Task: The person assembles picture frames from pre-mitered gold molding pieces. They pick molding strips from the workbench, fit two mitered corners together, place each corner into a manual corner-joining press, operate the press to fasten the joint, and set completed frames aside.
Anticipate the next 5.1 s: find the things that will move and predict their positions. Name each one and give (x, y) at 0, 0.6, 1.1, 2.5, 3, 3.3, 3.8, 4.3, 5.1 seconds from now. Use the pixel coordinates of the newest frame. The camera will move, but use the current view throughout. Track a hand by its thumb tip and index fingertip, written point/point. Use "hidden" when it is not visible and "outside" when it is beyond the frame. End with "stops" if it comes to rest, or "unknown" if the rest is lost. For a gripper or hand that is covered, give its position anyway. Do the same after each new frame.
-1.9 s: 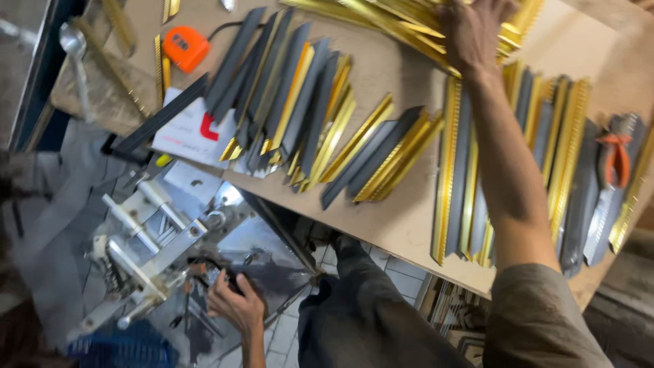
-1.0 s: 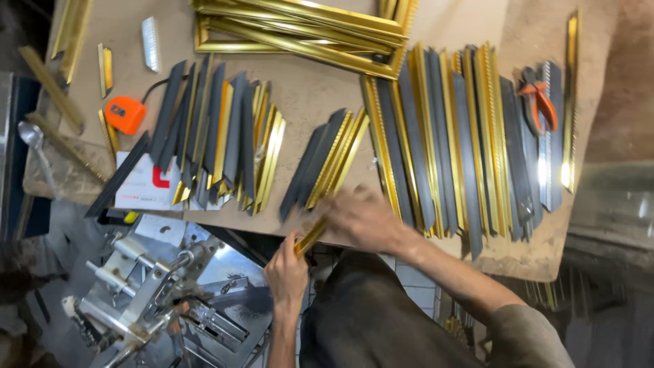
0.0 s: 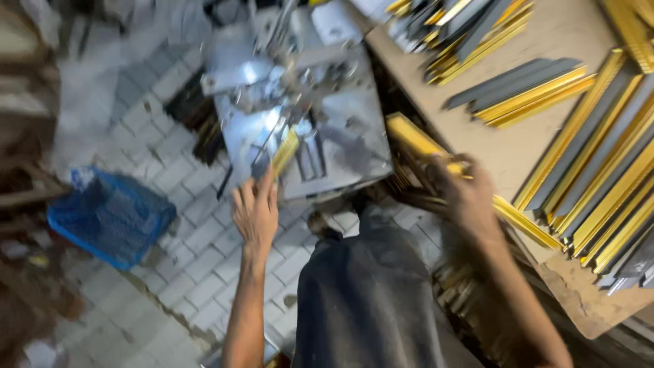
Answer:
short gold molding strip: (285, 151) (288, 133) (289, 129) (574, 12) (583, 6) stops
long gold molding strip: (470, 182) (371, 154) (374, 154) (564, 135) (554, 133) stops
short gold molding strip: hidden hidden hidden hidden (481, 90) (392, 132) (280, 164) (288, 125) (290, 129)
long gold molding strip: hidden hidden hidden hidden (609, 186) (647, 197) (523, 146) (377, 152) (377, 154)
left hand: (277, 192)/(273, 174) (290, 151)/(282, 135) (290, 147)/(283, 132) (423, 188)/(434, 171) (440, 113)/(442, 101) (363, 156)/(362, 154) (274, 204)/(270, 184) (286, 146)/(280, 134) (290, 144)/(283, 131)
right hand: (454, 181)/(436, 158) (336, 137)/(334, 123) (334, 135)/(337, 124) (551, 156)/(568, 148) (598, 182)/(614, 178) (627, 196)/(649, 188) (525, 195)/(527, 171) (358, 150)/(356, 140) (335, 132)/(338, 126)

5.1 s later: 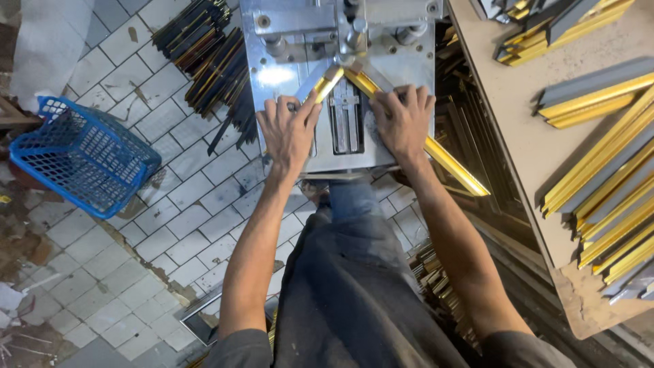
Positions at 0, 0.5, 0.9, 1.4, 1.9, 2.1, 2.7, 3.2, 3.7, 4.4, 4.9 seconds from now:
short gold molding strip: outside outside outside outside outside (620, 143) (373, 109) hidden hidden hidden hidden
long gold molding strip: (598, 153) (598, 153) (598, 153) (606, 125) (549, 172) (456, 199) (364, 203) hidden hidden hidden hidden
short gold molding strip: (321, 90) (322, 87) (295, 164) (273, 222) (303, 230) (255, 260) (248, 255) hidden hidden hidden hidden
long gold molding strip: (417, 133) (422, 134) (376, 163) (354, 186) (433, 207) (375, 251) (271, 146) hidden hidden hidden hidden
left hand: (318, 107)/(314, 91) (316, 107)/(311, 93) (317, 177)/(313, 162) (339, 177)/(340, 167) (416, 188)/(405, 180) (365, 228)/(344, 223) (275, 162)/(281, 138) (317, 116)/(316, 96) (314, 110)/(311, 93) (313, 124)/(299, 104) (277, 263)/(282, 261)
right hand: (373, 102)/(379, 94) (366, 99)/(376, 89) (410, 195)/(424, 177) (553, 155)/(603, 137) (443, 176)/(433, 171) (536, 153)/(575, 152) (382, 127)/(380, 105) (377, 109)/(376, 89) (370, 110)/(375, 95) (374, 101)/(378, 89) (368, 111)/(353, 89)

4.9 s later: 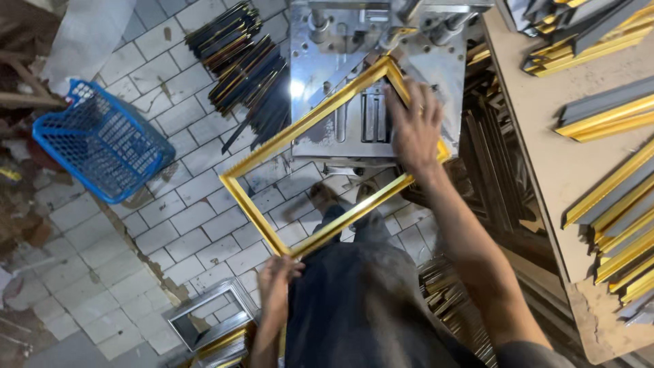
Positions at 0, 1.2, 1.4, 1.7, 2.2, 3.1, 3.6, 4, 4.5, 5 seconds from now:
gold picture frame: (335, 158) (376, 156) (364, 135) (358, 133) (350, 142) (354, 199) outside outside outside outside
small bunch of short molding strips: (608, 112) (608, 112) (608, 112) (608, 112) (608, 112) (608, 112) (608, 112) (608, 112) (573, 96) (572, 65)
left hand: (286, 258)/(290, 258) (353, 120)/(349, 103) (343, 110)/(339, 99) (349, 108)/(345, 88) (349, 104)/(348, 89) (284, 171)/(262, 173) (384, 119)/(376, 99) (377, 123)/(369, 106) (375, 122)/(365, 106) (437, 89)/(437, 72)
right hand: (397, 110)/(385, 87) (413, 125)/(413, 106) (404, 109)/(408, 93) (402, 106)/(406, 90) (403, 104)/(408, 95) (381, 196)/(383, 181) (627, 137)/(644, 128) unknown

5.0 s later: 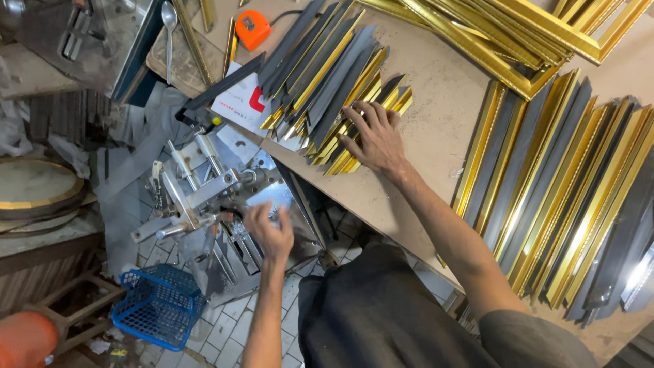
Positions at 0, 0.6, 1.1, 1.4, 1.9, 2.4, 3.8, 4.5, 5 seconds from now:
small bunch of short molding strips: (368, 128) (368, 130) (381, 135) (380, 138) stops
large bunch of gold and gray strips: (319, 82) (323, 80) (352, 101) (351, 100) (329, 124) stops
short gold molding strip: hidden hidden hidden hidden (301, 136) (299, 236) (249, 225) (247, 213) (247, 224)
long gold molding strip: hidden hidden hidden hidden hidden (548, 186) (296, 234) stops
left hand: (282, 204)/(268, 199) (329, 41)/(292, 9) (360, 112)/(344, 80) (350, 105)/(341, 85) (300, 167)/(294, 152) (296, 253)/(291, 246) (243, 240)/(231, 231) stops
right hand: (340, 139)/(347, 107) (341, 137)/(350, 115) (340, 145)/(359, 107) (339, 141)/(358, 105) (356, 135)/(373, 107) (514, 182)/(540, 185) (286, 218)/(277, 209) (279, 218)/(270, 208) (280, 218)/(269, 209)

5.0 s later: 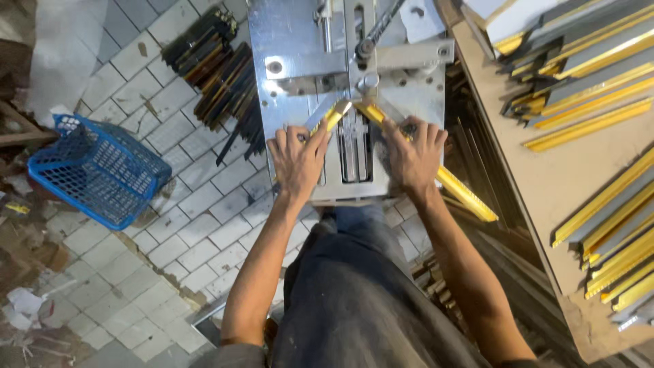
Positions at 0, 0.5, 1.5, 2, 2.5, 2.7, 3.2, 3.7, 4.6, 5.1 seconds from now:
short gold molding strip: (329, 123) (325, 121) outside stops
long gold molding strip: (427, 162) (421, 169) (644, 121) stops
left hand: (327, 137)/(326, 121) (319, 146)/(313, 139) (309, 166)/(305, 157) (304, 156)/(301, 152) (313, 153)/(305, 150) (317, 154)/(308, 149) (368, 162)/(350, 123) (367, 158)/(350, 127) (360, 163)/(353, 158) (354, 149)/(348, 140)
right hand: (387, 133)/(385, 116) (435, 198)/(440, 170) (387, 110)/(382, 93) (364, 29)/(357, 20) (412, 121)/(416, 114) (403, 163)/(402, 153) (368, 133)/(368, 122) (364, 123)/(371, 115) (354, 137)/(357, 112) (455, 227)/(452, 218)

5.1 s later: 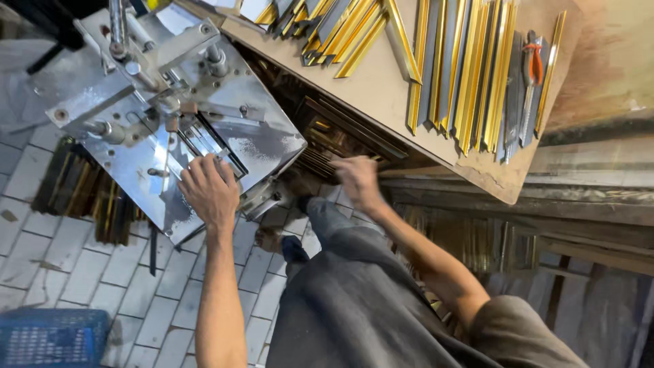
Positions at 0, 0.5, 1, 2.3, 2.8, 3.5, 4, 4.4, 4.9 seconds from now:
short gold molding strip: hidden hidden hidden (205, 196) (180, 146) (184, 156) stops
long gold molding strip: hidden hidden hidden (464, 88) (282, 141) (283, 139) stops
left hand: (223, 162)/(212, 158) (298, 129)/(297, 118) (309, 54)/(300, 32) (220, 232)/(200, 219) (188, 170)/(177, 165) (194, 176)/(181, 160) (193, 170)/(179, 158) stops
right hand: (341, 169)/(334, 163) (481, 146)/(467, 137) (454, 120)/(480, 106) (443, 88)/(442, 72) (279, 149)/(272, 134) (235, 137)/(228, 125) (232, 134)/(226, 122) stops

